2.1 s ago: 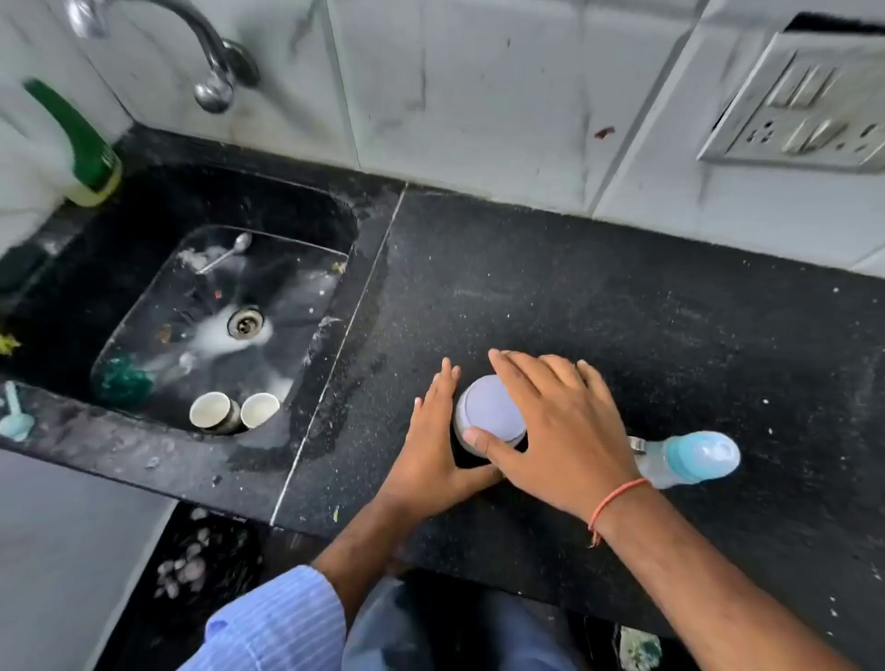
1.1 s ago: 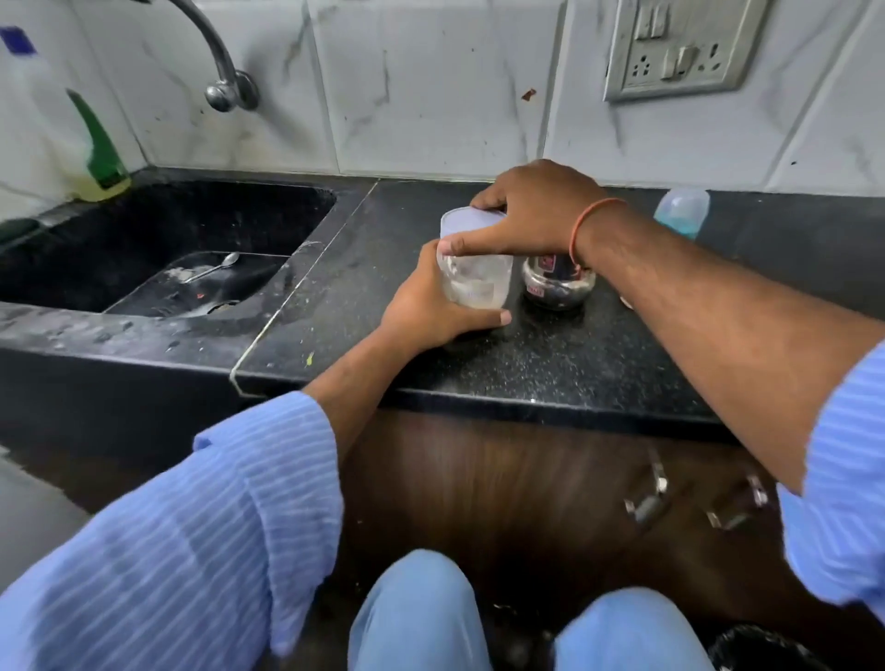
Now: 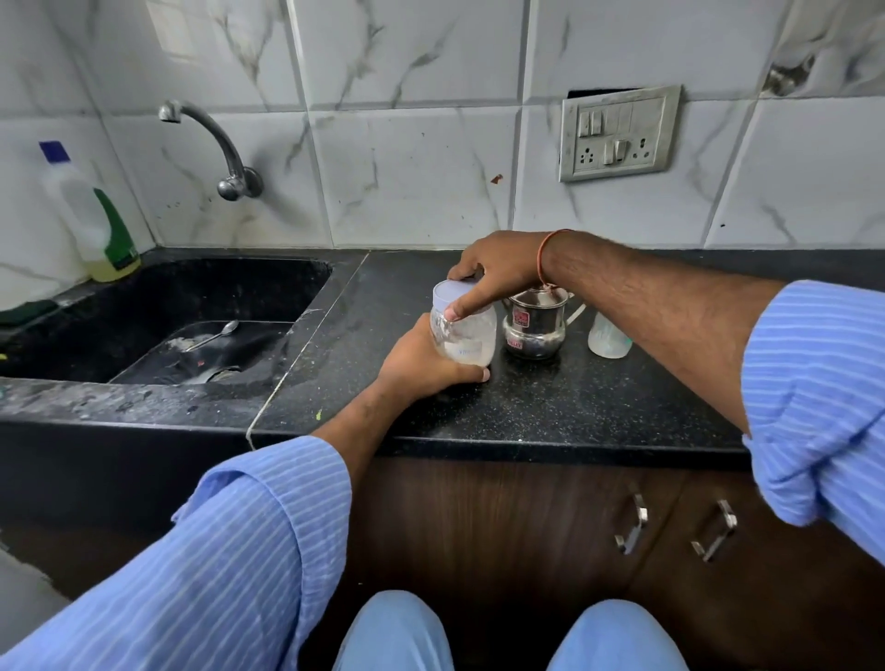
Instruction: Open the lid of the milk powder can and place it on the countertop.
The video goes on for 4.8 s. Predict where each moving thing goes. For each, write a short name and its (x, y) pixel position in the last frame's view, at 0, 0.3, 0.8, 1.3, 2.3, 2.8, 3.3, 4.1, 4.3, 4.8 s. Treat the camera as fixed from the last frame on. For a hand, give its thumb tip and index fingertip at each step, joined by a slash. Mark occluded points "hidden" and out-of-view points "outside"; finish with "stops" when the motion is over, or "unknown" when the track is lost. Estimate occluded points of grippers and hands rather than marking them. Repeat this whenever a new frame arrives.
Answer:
left hand: (488, 376)/(457, 327) (505, 372)/(448, 305) (492, 368)/(457, 314) (494, 370)/(459, 318) (498, 370)/(453, 312) stops
right hand: (443, 314)/(470, 303) (419, 299)/(453, 285) (428, 291)/(460, 286) (432, 309)/(446, 294) (438, 306)/(426, 258) (436, 299)/(421, 255) (443, 300)/(421, 260) (446, 301)/(422, 256) (439, 306)/(417, 254) (458, 311)/(422, 264)

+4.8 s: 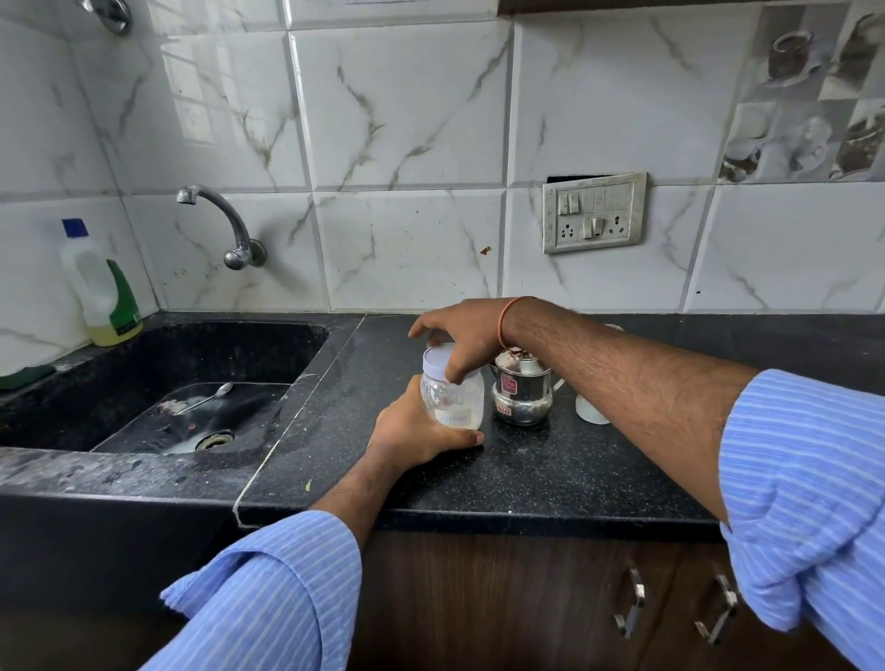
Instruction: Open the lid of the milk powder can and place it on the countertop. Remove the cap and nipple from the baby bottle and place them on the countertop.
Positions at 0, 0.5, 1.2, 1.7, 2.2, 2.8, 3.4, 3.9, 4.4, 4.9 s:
round pale lavender lid: (442, 358) (446, 335) (585, 430) (672, 442) (674, 432) stops
clear printed baby bottle: (590, 411) (590, 411) (590, 411) (590, 411) (590, 411) (590, 411) (528, 439) stops
translucent dome cap: (609, 339) (609, 339) (609, 339) (609, 339) (609, 339) (609, 339) (537, 373) (534, 366) (584, 343) (604, 375)
nipple with turquoise ring: hidden hidden (606, 364) (606, 364) (606, 364) (606, 364) (534, 399) (530, 399) (532, 391) (532, 391)
left hand: (485, 438)/(444, 381) (489, 439)/(444, 380) (485, 439)/(440, 383) (475, 435)/(426, 376) (483, 428)/(409, 355) (485, 429)/(473, 367) (551, 449)/(534, 409) (547, 451)/(527, 424) (549, 450)/(524, 419) (549, 448)/(525, 416)
right hand: (447, 380)/(414, 334) (440, 348)/(420, 314) (579, 457)/(610, 426) (650, 462)/(677, 418) (648, 442)/(680, 396) (597, 389)/(610, 334) (513, 420)/(533, 364) (519, 384)/(525, 356) (574, 344)/(587, 332) (601, 377)/(604, 345)

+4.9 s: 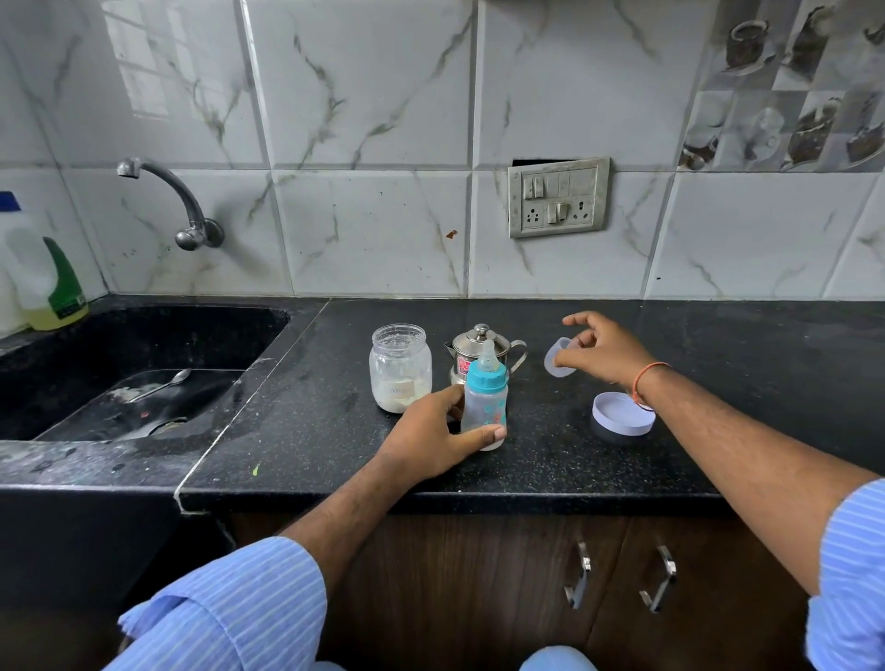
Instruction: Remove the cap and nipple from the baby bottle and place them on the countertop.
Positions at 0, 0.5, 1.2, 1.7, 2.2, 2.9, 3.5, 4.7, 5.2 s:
left hand: (501, 428)/(481, 398) (503, 428)/(481, 397) (510, 435)/(477, 397) (500, 424)/(485, 397) (514, 428)/(494, 401) (498, 430)/(485, 405) (499, 442)/(492, 424) (513, 434)/(486, 384) (498, 425)/(483, 379)
right hand: (557, 358)/(561, 328) (547, 372)/(552, 339) (479, 379)/(488, 364) (485, 375)/(489, 358) (477, 380)/(484, 368) (465, 387)/(474, 370) (479, 385)/(474, 371) (478, 376)/(478, 360) (481, 375)/(478, 360)

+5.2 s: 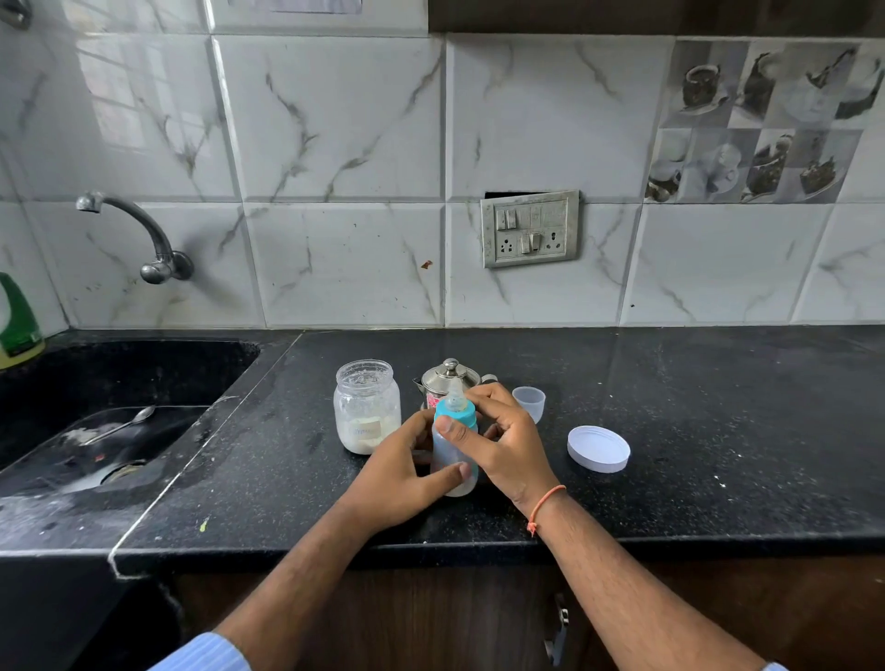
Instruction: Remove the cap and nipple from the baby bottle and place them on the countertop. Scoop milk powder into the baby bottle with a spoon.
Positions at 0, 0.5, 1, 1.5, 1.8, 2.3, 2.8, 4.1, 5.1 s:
clear printed baby bottle: (454, 458) (454, 454) (455, 462) (447, 453) (448, 452) (440, 457) (429, 454) (425, 449) (404, 476)
nipple with turquoise ring: (455, 408) (457, 408) (454, 406) (451, 404) (451, 405) (446, 404) (490, 360) (524, 390) (514, 396)
left hand: (467, 466)/(452, 417) (477, 476)/(445, 409) (456, 465)/(451, 414) (474, 468)/(448, 408) (472, 467)/(453, 416) (473, 464)/(449, 433) (466, 468)/(456, 436) (468, 465)/(454, 435) (374, 415)/(345, 424)
right hand: (445, 415)/(444, 398) (443, 417)/(443, 399) (445, 416)/(443, 397) (455, 411)/(449, 396) (457, 410)/(450, 390) (453, 410)/(447, 390) (497, 372)/(494, 353) (510, 402)/(523, 383) (444, 355)/(456, 332)

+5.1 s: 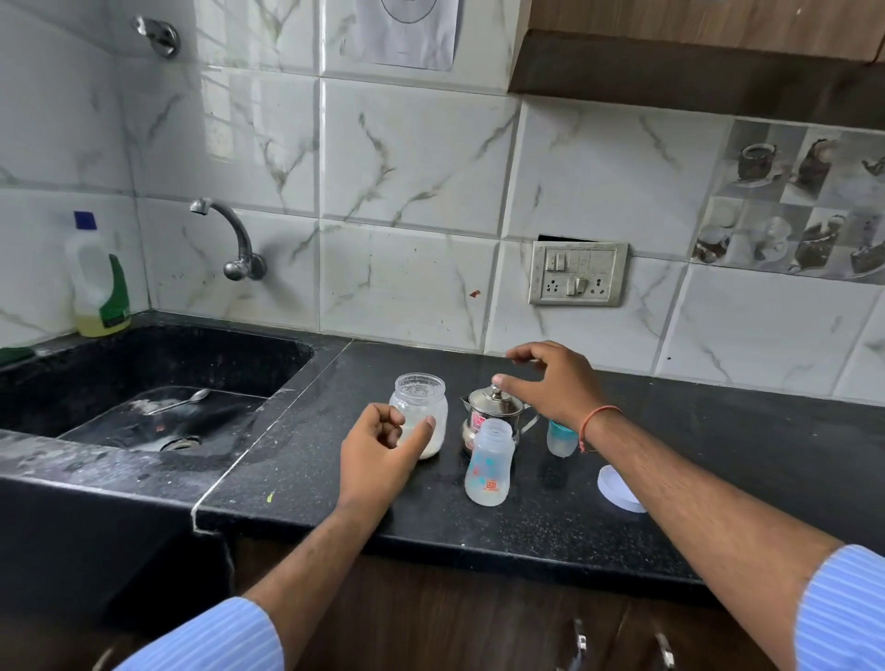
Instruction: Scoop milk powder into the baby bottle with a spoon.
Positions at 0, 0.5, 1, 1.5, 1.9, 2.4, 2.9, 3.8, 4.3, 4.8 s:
clear milk powder jar: (419, 414) (417, 417) (406, 420) (389, 416) (393, 420) (388, 414) (387, 416) (392, 408) (401, 407) (403, 407)
small mint green scoop: hidden hidden hidden hidden hidden (398, 398) (390, 416) (402, 412) (410, 400) (419, 385)
left hand: (428, 423)/(401, 427) (432, 461)/(391, 386) (418, 458)/(399, 393) (417, 448)/(374, 383) (420, 450)/(379, 388) (409, 449)/(376, 383) (412, 444)/(374, 378) (415, 443)/(382, 380) (421, 441)/(390, 378) (422, 442)/(395, 383)
right hand: (496, 378)/(508, 359) (425, 383)/(426, 384) (416, 407)/(411, 402) (398, 420)/(416, 407) (414, 427)/(423, 414) (397, 397)/(411, 391) (381, 433)/(389, 433) (400, 418)/(410, 422) (414, 391)/(430, 406) (434, 371)/(439, 380)

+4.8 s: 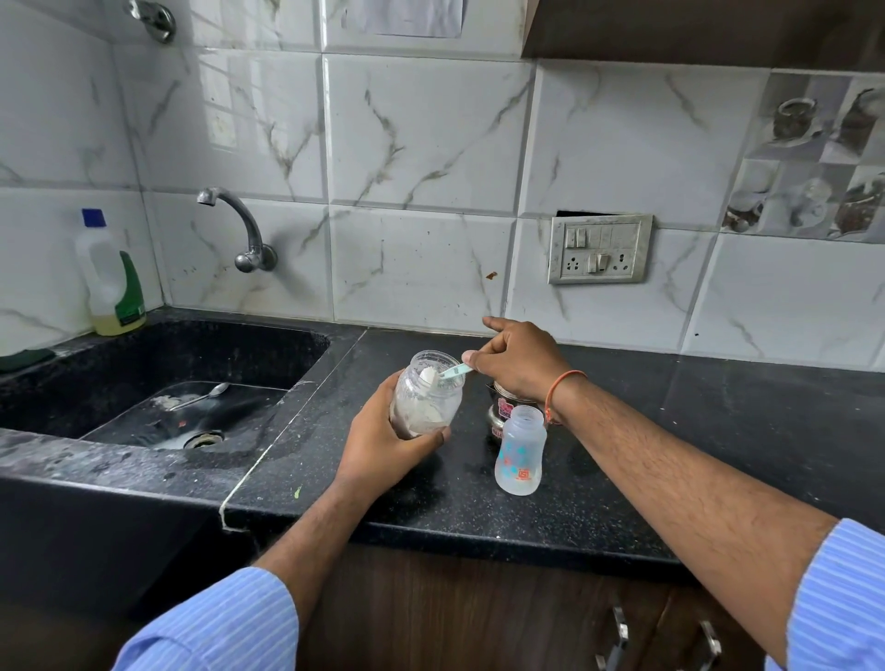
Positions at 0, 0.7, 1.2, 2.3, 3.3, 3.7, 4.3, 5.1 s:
clear milk powder jar: (427, 397) (431, 402) (436, 404) (441, 412) stops
clear printed baby bottle: (520, 452) (520, 452) (520, 452) (520, 452) (539, 462) (533, 462) (525, 460) (521, 456)
small mint green scoop: (444, 374) (464, 375) (468, 379) (474, 368) (550, 397) (548, 401) (534, 410) (529, 407)
left hand: (449, 432)/(418, 372) (452, 440)/(424, 376) (453, 444)/(430, 378) (463, 452)/(433, 399) (532, 469)/(508, 411) (532, 475)/(515, 431) stops
right hand: (459, 358)/(464, 367) (480, 355)/(496, 374) (487, 355)/(499, 373) (501, 359)/(512, 358) (576, 379)/(586, 398) (570, 380)/(579, 392) (532, 411)/(542, 403) (539, 405)/(542, 401)

